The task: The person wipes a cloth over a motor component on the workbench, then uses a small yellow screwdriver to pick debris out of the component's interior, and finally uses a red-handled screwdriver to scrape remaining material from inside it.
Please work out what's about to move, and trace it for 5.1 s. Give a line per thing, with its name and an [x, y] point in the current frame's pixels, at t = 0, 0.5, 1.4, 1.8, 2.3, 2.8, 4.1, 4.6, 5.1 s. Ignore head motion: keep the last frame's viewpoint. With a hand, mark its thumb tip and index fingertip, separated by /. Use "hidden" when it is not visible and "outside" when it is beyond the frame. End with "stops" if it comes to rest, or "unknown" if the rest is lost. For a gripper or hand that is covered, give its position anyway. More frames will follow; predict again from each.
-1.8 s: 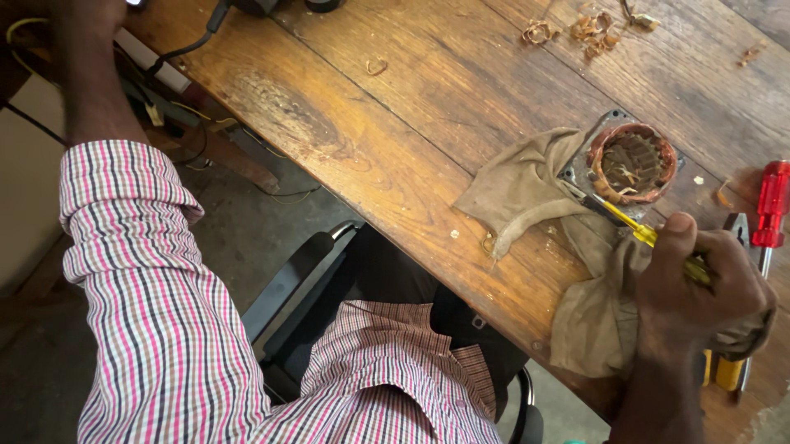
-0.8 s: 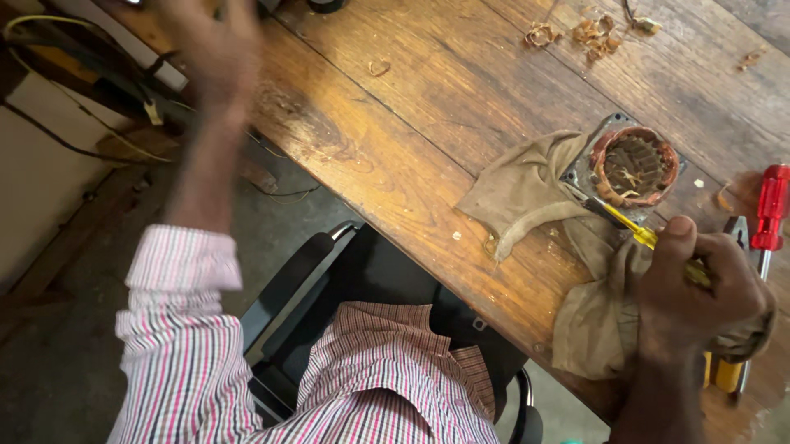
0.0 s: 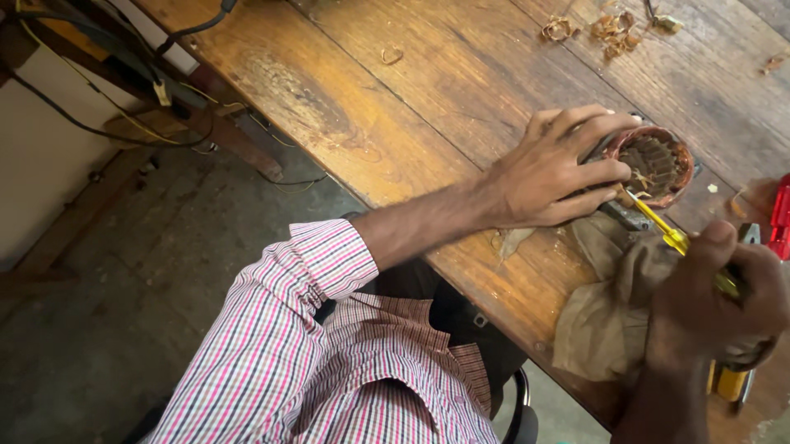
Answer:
small yellow screwdriver: [679, 241] [674, 242] [665, 245] [666, 244] [673, 248] [672, 251] [673, 251] [694, 253] [681, 246]
left hand: [608, 201]/[621, 174] [612, 205]/[620, 173] [615, 207]/[623, 174] [615, 209]/[625, 177] [614, 208]/[623, 175] [610, 211]/[623, 177] [595, 218]/[606, 181] [612, 212]/[618, 171] [622, 214]/[618, 172]
right hand: [718, 248]/[701, 266] [713, 245]/[700, 264] [705, 248]/[692, 268] [711, 253]/[692, 269] [716, 255]/[697, 278] [726, 249]/[705, 275] [671, 238]/[677, 243] [689, 242]/[697, 244] [674, 244]/[685, 246]

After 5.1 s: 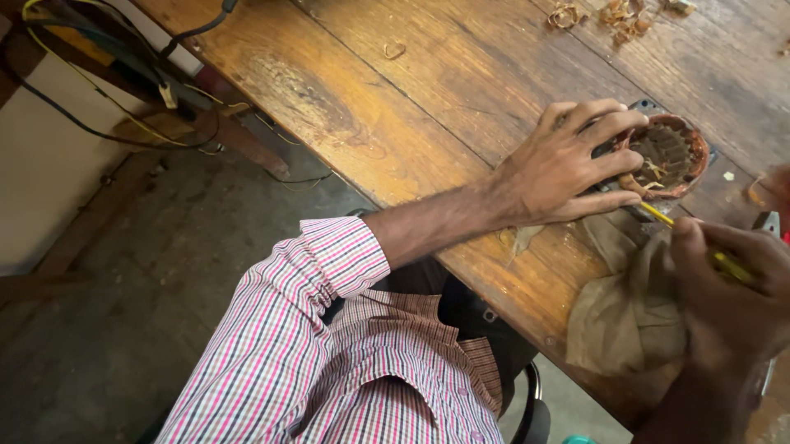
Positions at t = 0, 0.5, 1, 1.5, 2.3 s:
small yellow screwdriver: [694, 237] [710, 237] [713, 232] [708, 226] [752, 218]
right hand: [687, 235]/[698, 236] [706, 238]/[715, 240] [712, 224]/[723, 231] [707, 217]/[718, 218] [745, 211]/[758, 206]

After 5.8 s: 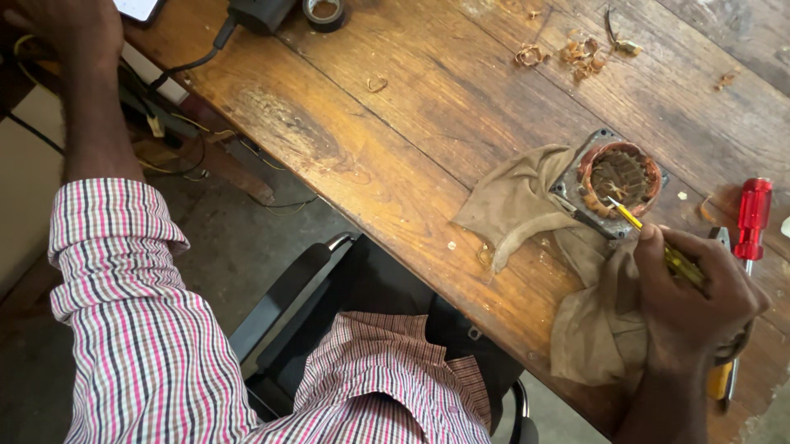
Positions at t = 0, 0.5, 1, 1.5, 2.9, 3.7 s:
small yellow screwdriver: [654, 239] [655, 238] [653, 242] [659, 249] stops
right hand: [656, 240]/[663, 242] [656, 237]/[666, 239] [652, 244]/[663, 244] [666, 250]/[675, 257] [663, 255]/[675, 264] [665, 253]/[679, 266]

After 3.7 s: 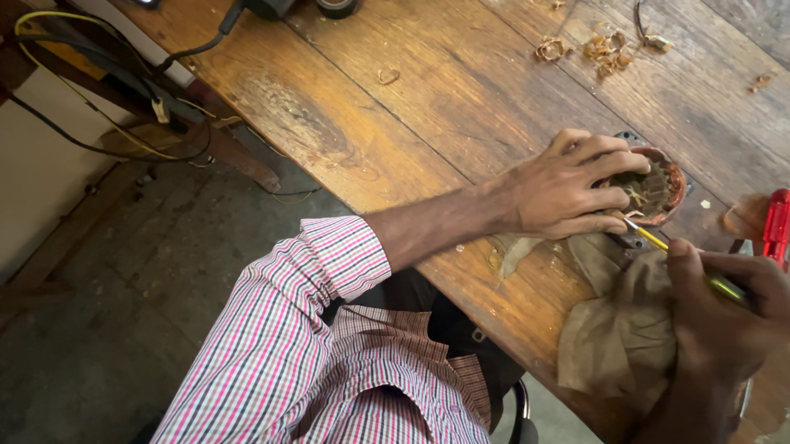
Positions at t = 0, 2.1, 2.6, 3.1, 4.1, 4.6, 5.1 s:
motor stator with copper windings: [639, 187] [633, 189] [633, 189] [633, 189] [616, 205] [611, 217] [619, 203]
small yellow screwdriver: [683, 259] [682, 251] [684, 254] [682, 257] [709, 299] [690, 260] [705, 307]
right hand: [684, 262]/[698, 276] [688, 264]/[699, 265] [690, 265]/[701, 270] [685, 254]/[703, 266] [701, 309]/[782, 320] [698, 299]/[743, 258] [698, 311]/[773, 340]

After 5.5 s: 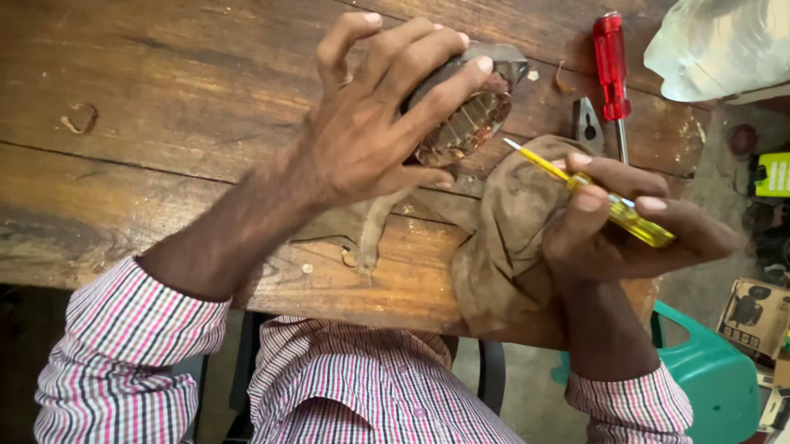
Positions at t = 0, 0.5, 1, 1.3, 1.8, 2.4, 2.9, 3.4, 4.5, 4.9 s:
motor stator with copper windings: [467, 109] [451, 109] [457, 115] [458, 113] [459, 125] [450, 117] [452, 123] [452, 118] [452, 118] [449, 107]
small yellow screwdriver: [586, 190] [516, 199] [519, 170] [518, 174] [503, 168] [504, 153] [499, 157] [509, 176] [495, 162] [498, 163]
left hand: [454, 185]/[472, 68] [453, 195]/[457, 77] [459, 190]/[460, 91] [467, 188]/[462, 92] [469, 191]/[452, 122] [440, 75]/[455, 59] [435, 84]/[454, 72] [446, 72]/[460, 68] [439, 56]/[465, 61] [430, 42]/[461, 46]
right hand: [595, 184]/[656, 201] [501, 194]/[551, 197] [509, 156]/[550, 157] [507, 157]/[550, 158] [501, 157]/[533, 160] [506, 129]/[535, 140] [496, 136]/[509, 144] [495, 162]/[515, 171] [491, 142]/[505, 173] [477, 175]/[508, 161]

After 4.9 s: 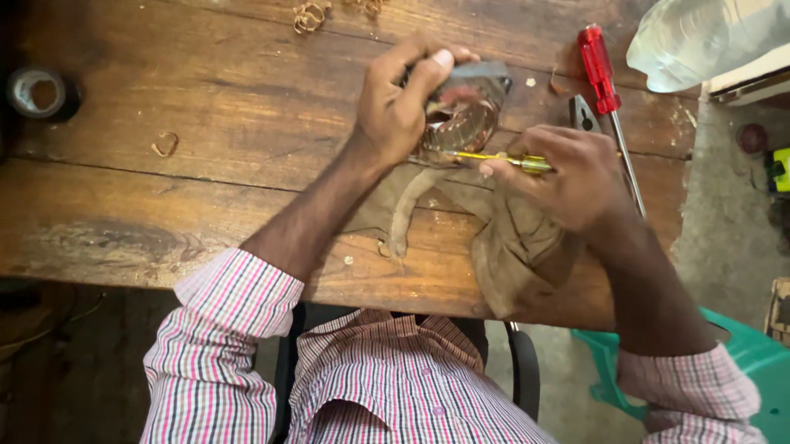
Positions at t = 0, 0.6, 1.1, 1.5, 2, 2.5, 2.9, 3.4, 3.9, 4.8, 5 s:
motor stator with copper windings: [462, 111] [467, 124] [469, 122] [470, 120] [470, 122] [468, 122] [469, 124] [468, 121] [467, 124] [486, 110] [469, 120]
small yellow screwdriver: [509, 160] [506, 171] [507, 167] [510, 162] [506, 166] [497, 173] [498, 168] [507, 162] [542, 163] stops
red-handled screwdriver: [612, 113] [612, 113] [612, 113] [612, 113] [612, 113] [612, 113] [612, 113] [612, 113] [608, 111] [780, 287] [682, 251]
left hand: [442, 59]/[467, 61] [454, 78]/[475, 77] [452, 70]/[476, 72] [453, 68]/[478, 71] [454, 70]/[479, 70] [450, 68]/[479, 70] [453, 73]/[479, 71] [445, 68]/[477, 65] [447, 74]/[475, 65] [521, 70]/[502, 71] [503, 54]/[483, 74]
right hand: [491, 169]/[518, 156] [490, 183]/[511, 166] [486, 181]/[496, 154] [492, 173]/[508, 171] [491, 179]/[495, 161] [485, 182]/[508, 168] [492, 181]/[489, 171] [499, 172]/[508, 167] [597, 103]/[609, 100] outside outside/[764, 286]

